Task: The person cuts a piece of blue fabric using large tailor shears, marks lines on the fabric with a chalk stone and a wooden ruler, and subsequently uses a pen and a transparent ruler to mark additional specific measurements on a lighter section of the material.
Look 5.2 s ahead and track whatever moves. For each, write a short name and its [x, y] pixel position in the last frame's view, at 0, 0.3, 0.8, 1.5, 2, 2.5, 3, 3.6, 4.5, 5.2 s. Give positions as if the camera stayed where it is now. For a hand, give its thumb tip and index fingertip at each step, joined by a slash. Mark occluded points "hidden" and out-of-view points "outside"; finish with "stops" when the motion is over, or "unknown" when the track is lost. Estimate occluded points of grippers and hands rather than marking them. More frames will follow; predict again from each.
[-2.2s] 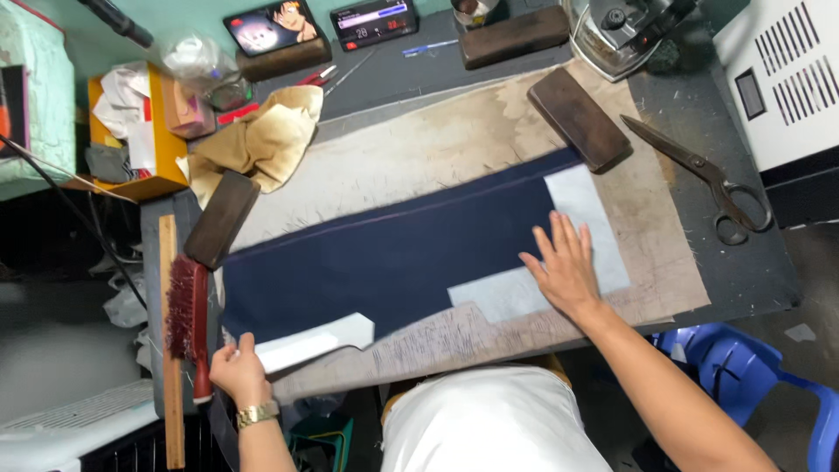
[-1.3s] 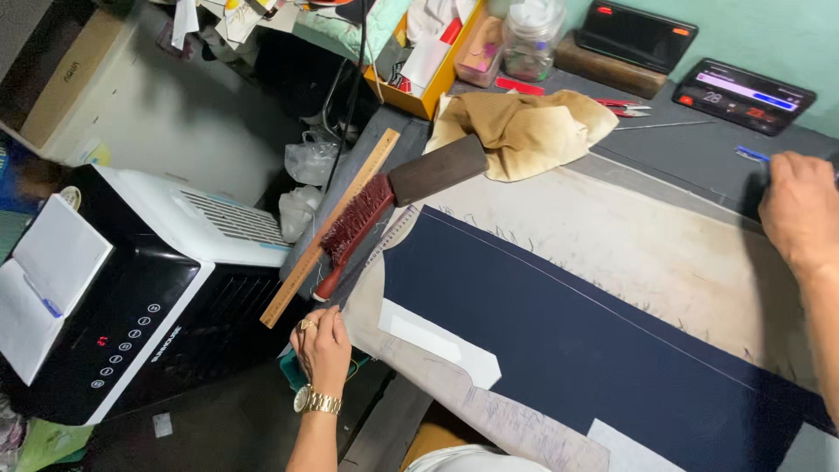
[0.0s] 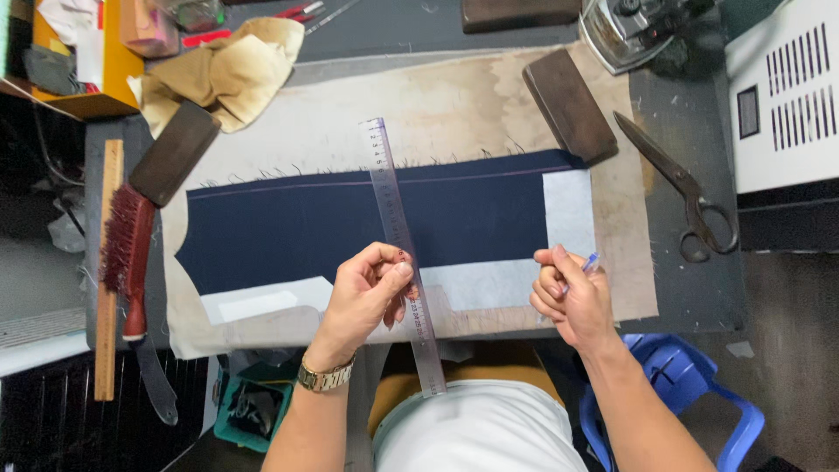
transparent plastic ruler: [404, 257] [442, 287] [427, 281] [432, 280] [430, 278] [431, 277] [432, 277] [431, 277] [396, 298] [390, 321]
blue ballpoint pen: [581, 270] [568, 293] [471, 279] [461, 261] [464, 259] [460, 257] [452, 264] [441, 282] [473, 275] [477, 278]
left hand: [407, 267]/[407, 265] [450, 293]/[445, 290] [451, 321]/[435, 281] [461, 324]/[438, 283] [455, 321]/[438, 284] [457, 321]/[440, 284] [458, 321]/[440, 284] [457, 320]/[439, 284] [406, 310]/[389, 304] [396, 328]/[383, 320]
right hand: [557, 243]/[532, 253] [598, 268]/[533, 277] [466, 296]/[462, 289] [480, 281]/[473, 267] [482, 279]/[480, 272] [479, 278]/[476, 272] [468, 287]/[465, 283] [451, 303]/[447, 300] [485, 298]/[484, 294] [477, 294]/[478, 290]

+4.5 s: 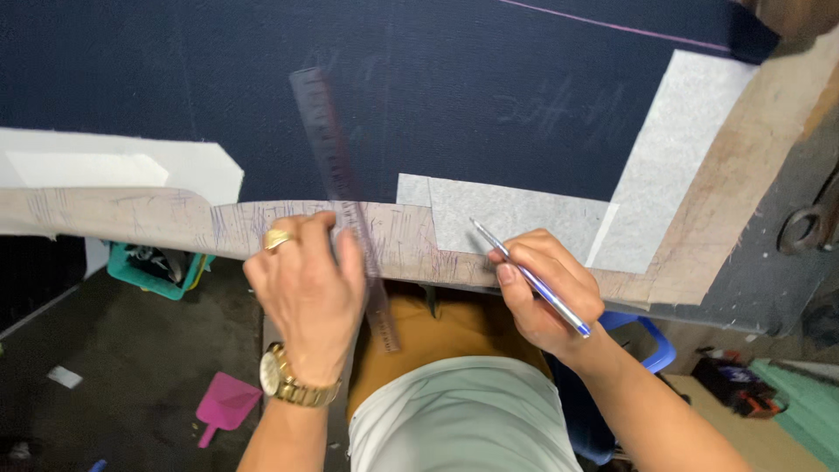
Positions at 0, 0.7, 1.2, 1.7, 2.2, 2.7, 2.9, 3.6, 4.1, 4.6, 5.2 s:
transparent plastic ruler: [345, 210] [330, 243] [325, 237] [325, 236] [324, 236] [324, 235] [323, 235] [429, 227] stops
blue ballpoint pen: [530, 277] [511, 265] [506, 260] [499, 261] [499, 260] [496, 259] [504, 262] [518, 258] [517, 258] [552, 236] [530, 225]
left hand: [358, 232]/[332, 219] [339, 254]/[319, 240] [331, 240]/[338, 225] [330, 234]/[336, 225] [328, 233]/[336, 223] [328, 232]/[336, 225] [327, 232]/[337, 218] [453, 269]/[433, 204] [446, 262]/[426, 194] stops
right hand: [500, 264]/[500, 257] [484, 246]/[487, 240] [477, 242]/[475, 241] [472, 241]/[469, 241] [471, 240]/[469, 240] [471, 238]/[467, 239] [478, 242]/[472, 242] [495, 241]/[490, 235] [494, 241]/[489, 234] [520, 221]/[520, 210] [496, 210]/[498, 199]

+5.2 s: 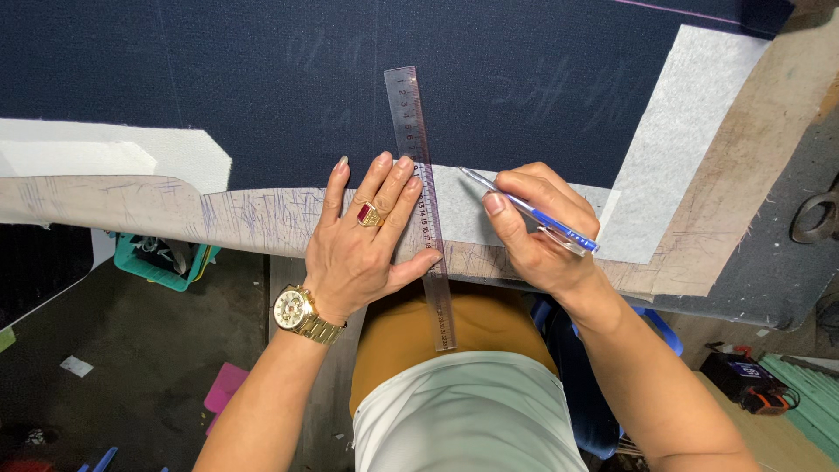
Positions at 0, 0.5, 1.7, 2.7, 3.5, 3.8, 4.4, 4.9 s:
transparent plastic ruler: [423, 208] [422, 208] [367, 254] [403, 258] [403, 258] [403, 259] [389, 258] [389, 259]
blue ballpoint pen: [528, 210] [482, 214] [554, 220] [488, 163] [471, 170] [478, 165] [461, 156] [459, 161]
left hand: [443, 249]/[422, 179] [443, 249]/[422, 180] [383, 263]/[347, 233] [409, 272]/[385, 246] [408, 273]/[386, 246] [408, 273]/[385, 245] [396, 271]/[372, 245] [395, 273]/[372, 245]
right hand: [493, 194]/[495, 183] [452, 209]/[446, 196] [505, 225]/[500, 221] [449, 172]/[448, 174] [434, 180]/[438, 183] [438, 173]/[446, 183] [420, 169]/[424, 176] [418, 171]/[424, 179]

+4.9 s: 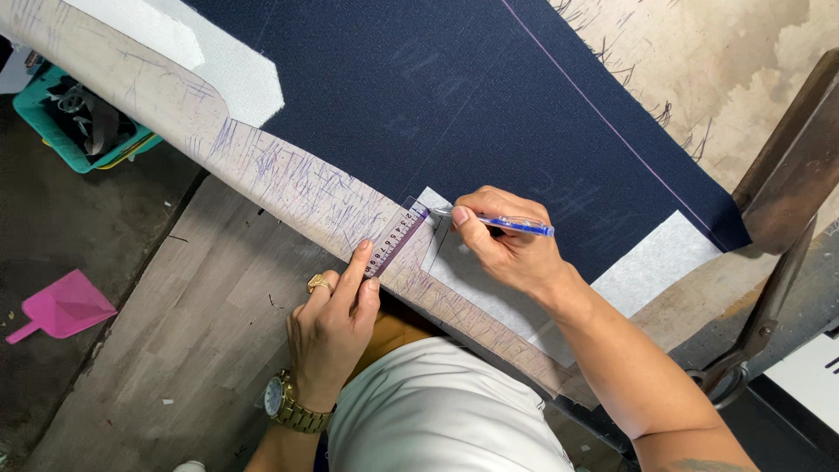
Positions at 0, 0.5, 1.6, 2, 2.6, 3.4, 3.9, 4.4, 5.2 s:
transparent plastic ruler: [374, 265] [372, 266] [361, 260] [365, 263] [365, 263] [364, 263] [287, 276] [448, 180] [464, 206]
blue ballpoint pen: [493, 222] [493, 221] [502, 219] [485, 218] [483, 217] [476, 219] [555, 239] [533, 329] [399, 286]
left hand: [371, 279]/[366, 245] [370, 279]/[367, 246] [358, 272]/[351, 241] [362, 276]/[356, 244] [361, 274]/[355, 242] [362, 275]/[356, 241] [289, 273]/[259, 235] [413, 179]/[444, 166] [390, 182]/[454, 205]
right hand: [457, 212]/[453, 219] [457, 213]/[454, 219] [466, 205]/[462, 214] [450, 208]/[448, 215] [448, 206]/[448, 213] [442, 211]/[442, 213] [521, 214]/[508, 240] [537, 294]/[523, 292] [421, 261]/[421, 258]

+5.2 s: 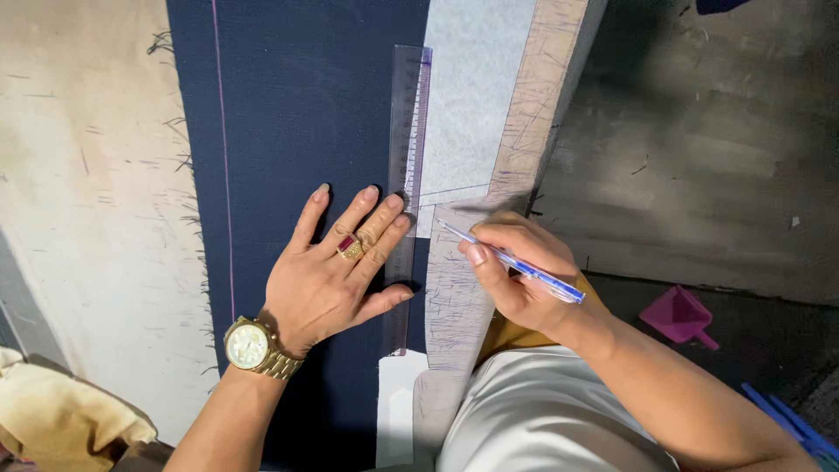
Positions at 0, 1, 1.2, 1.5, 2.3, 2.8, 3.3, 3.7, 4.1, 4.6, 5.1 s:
transparent plastic ruler: [406, 201] [415, 181] [415, 181] [415, 182] [414, 186] [412, 185] [411, 186] [372, 233] [375, 249] [471, 377] [460, 372]
blue ballpoint pen: [510, 260] [495, 242] [493, 233] [483, 232] [488, 250] [482, 240] [483, 253] [532, 283] [409, 248] [336, 260] [359, 359]
left hand: [416, 290]/[408, 219] [416, 285]/[412, 217] [415, 284]/[412, 218] [416, 284]/[412, 217] [418, 284]/[414, 215] [420, 284]/[414, 214] [418, 284]/[412, 213] [388, 288]/[376, 251] [394, 243]/[360, 260] [480, 375]/[452, 383] [471, 363]/[446, 386]
right hand: [474, 249]/[474, 241] [458, 224]/[461, 214] [460, 217]/[461, 204] [446, 222]/[451, 213] [454, 234]/[456, 220] [449, 224]/[449, 211] [440, 238]/[441, 224] [466, 274]/[458, 268] [354, 258]/[364, 259] [332, 282]/[332, 273] [365, 373]/[374, 359]

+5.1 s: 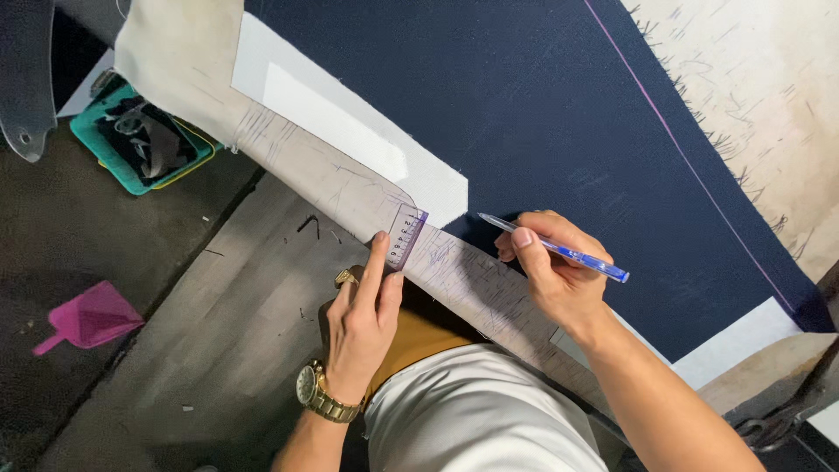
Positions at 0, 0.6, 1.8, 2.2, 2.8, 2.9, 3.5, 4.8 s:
transparent plastic ruler: [393, 264] [394, 265] [392, 266] [392, 266] [401, 270] [401, 270] [401, 270] [343, 207]
blue ballpoint pen: [552, 246] [541, 228] [475, 231] [474, 232] [535, 234] [535, 233] [534, 233] [611, 317]
left hand: [395, 275]/[380, 240] [394, 278]/[386, 238] [392, 277]/[384, 237] [392, 277]/[385, 235] [400, 281]/[396, 242] [400, 282]/[395, 243] [399, 280]/[396, 244] [339, 230]/[346, 208]
right hand: [520, 230]/[511, 231] [503, 211]/[495, 211] [440, 222]/[432, 221] [443, 219]/[439, 227] [496, 216]/[487, 231] [496, 216]/[487, 231] [496, 216]/[485, 228] [592, 285]/[570, 294]

